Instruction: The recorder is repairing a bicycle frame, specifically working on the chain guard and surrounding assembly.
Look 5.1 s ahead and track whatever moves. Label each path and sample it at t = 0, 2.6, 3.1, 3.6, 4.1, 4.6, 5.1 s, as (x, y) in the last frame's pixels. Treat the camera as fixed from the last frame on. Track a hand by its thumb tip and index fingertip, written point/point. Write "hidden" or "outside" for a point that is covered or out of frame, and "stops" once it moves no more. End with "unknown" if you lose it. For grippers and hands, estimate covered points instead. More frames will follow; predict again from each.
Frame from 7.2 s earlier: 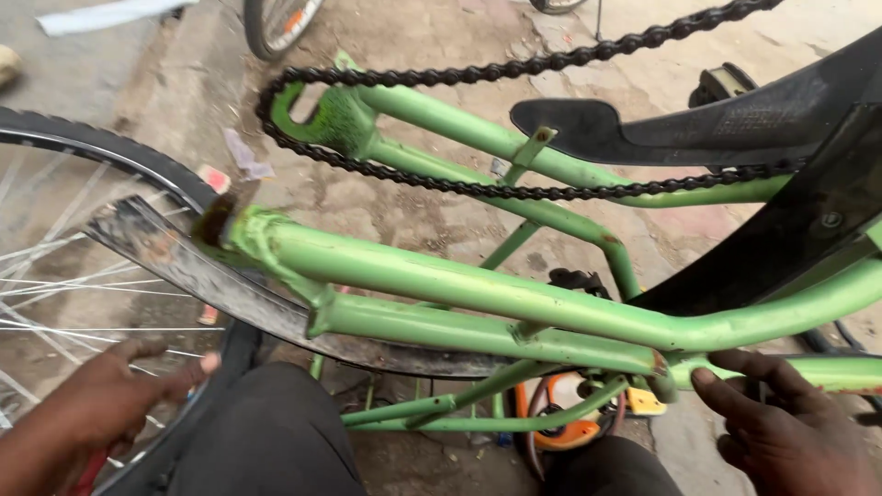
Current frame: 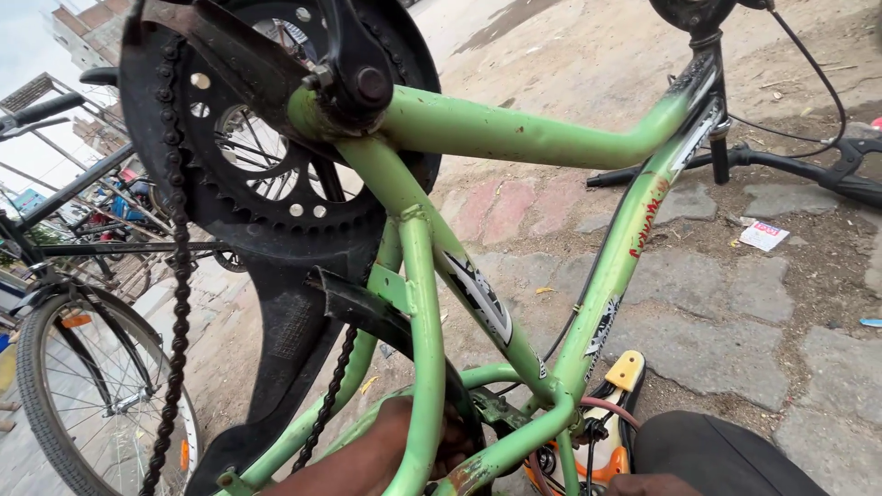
curved black mudguard: (407, 335) hidden (374, 345) (374, 345) (387, 363) (357, 377) (347, 384)

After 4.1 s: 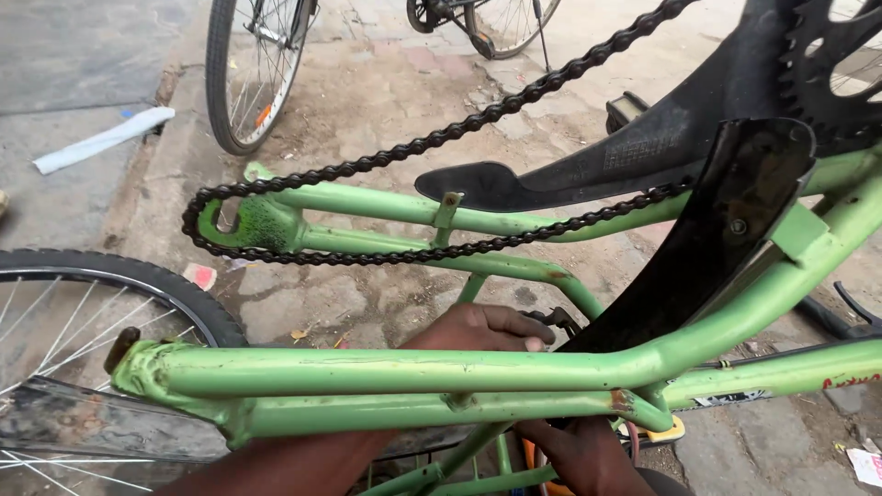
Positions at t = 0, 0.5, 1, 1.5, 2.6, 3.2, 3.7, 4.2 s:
curved black mudguard: (675, 282) (681, 276) (680, 274) (686, 280) (688, 286) (695, 291) (704, 283) (706, 278)
left hand: (536, 344)/(547, 342) (564, 341)/(573, 328) (556, 331)/(566, 319) (558, 324)/(565, 313) (563, 338)/(574, 323) (560, 337)/(580, 321) (610, 360)/(645, 322) (621, 382)/(639, 312)
right hand: (523, 435)/(524, 400) (530, 420)/(538, 398) (525, 425)/(535, 399) (528, 417)/(536, 405) (543, 419)/(548, 415) (550, 420)/(559, 427) (545, 411)/(549, 409) (547, 416)/(555, 404)

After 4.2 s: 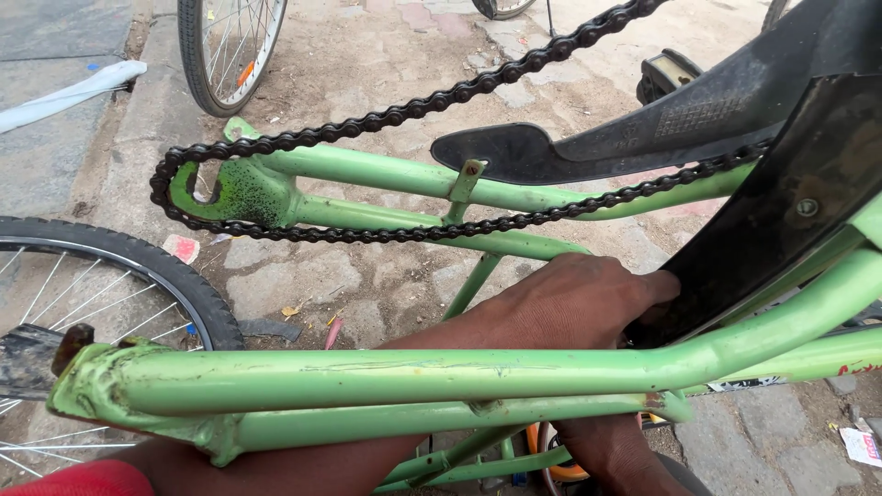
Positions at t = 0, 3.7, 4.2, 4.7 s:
curved black mudguard: (737, 262) (713, 235) (746, 228) (716, 207)
left hand: (639, 382)/(663, 300) (595, 322)/(614, 310) (644, 336)/(646, 320) (614, 319)/(628, 299)

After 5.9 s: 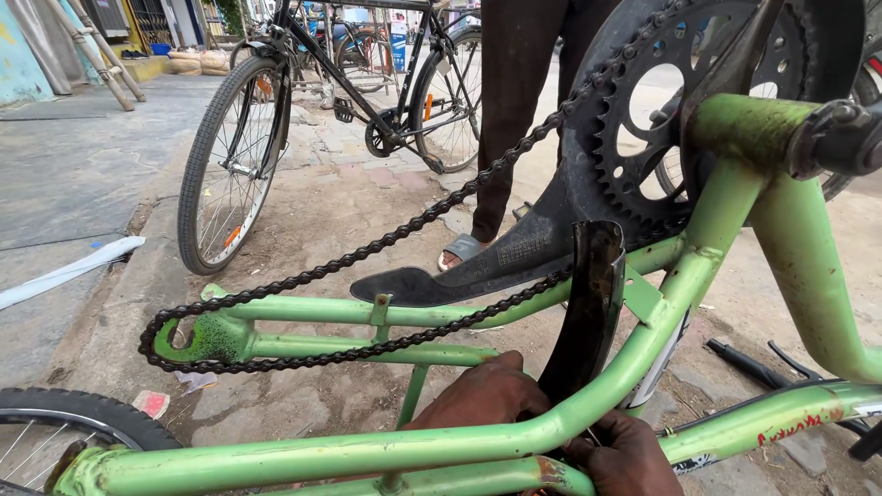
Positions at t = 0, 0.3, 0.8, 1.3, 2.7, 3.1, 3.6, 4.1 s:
small metal spanner: (594, 438) (590, 443) (598, 444) (598, 443) (587, 423) (587, 426) (586, 425) outside
curved black mudguard: (580, 340) (580, 339) (589, 341) (594, 342) (576, 332) (581, 329) (585, 337) (626, 350)
left hand: (545, 461)/(539, 442) (545, 462)/(542, 441) (547, 457)/(539, 439) (548, 441)/(543, 426) (548, 456)/(530, 413) (552, 464)/(535, 416) (536, 450)/(531, 407) outside
right hand: (563, 438)/(561, 421) (560, 440)/(560, 431) (568, 442)/(566, 426) (566, 443)/(564, 429) (560, 424)/(559, 421) (563, 427)/(563, 428) (565, 430)/(571, 423) outside

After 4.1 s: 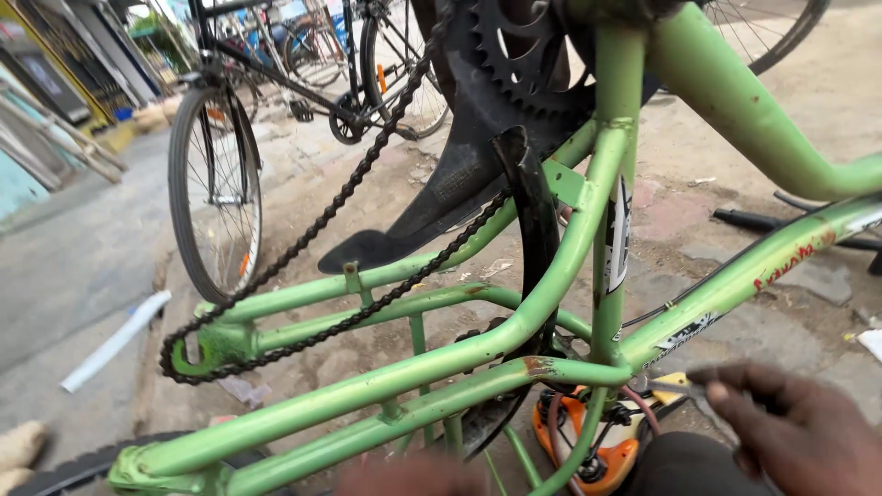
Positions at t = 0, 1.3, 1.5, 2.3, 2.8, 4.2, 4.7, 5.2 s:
small metal spanner: (675, 389) (648, 294) (640, 318) (559, 338) (543, 331) (555, 345) (568, 298) (559, 319)
curved black mudguard: (539, 262) (508, 232) (519, 232) (521, 238) (520, 239) (528, 251) (528, 245) (526, 243)
left hand: (442, 476)/(431, 452) (484, 309)/(481, 300) (487, 294)/(496, 275) (514, 337)/(504, 304) (510, 339)/(502, 308) (516, 341)/(516, 303) stops
right hand: (710, 397)/(702, 387) (711, 280)/(693, 294) (691, 297)/(667, 305) (579, 346)/(585, 346) (551, 336)/(552, 331) (579, 367)/(580, 360) (580, 288)/(588, 296) (557, 280)/(563, 282)

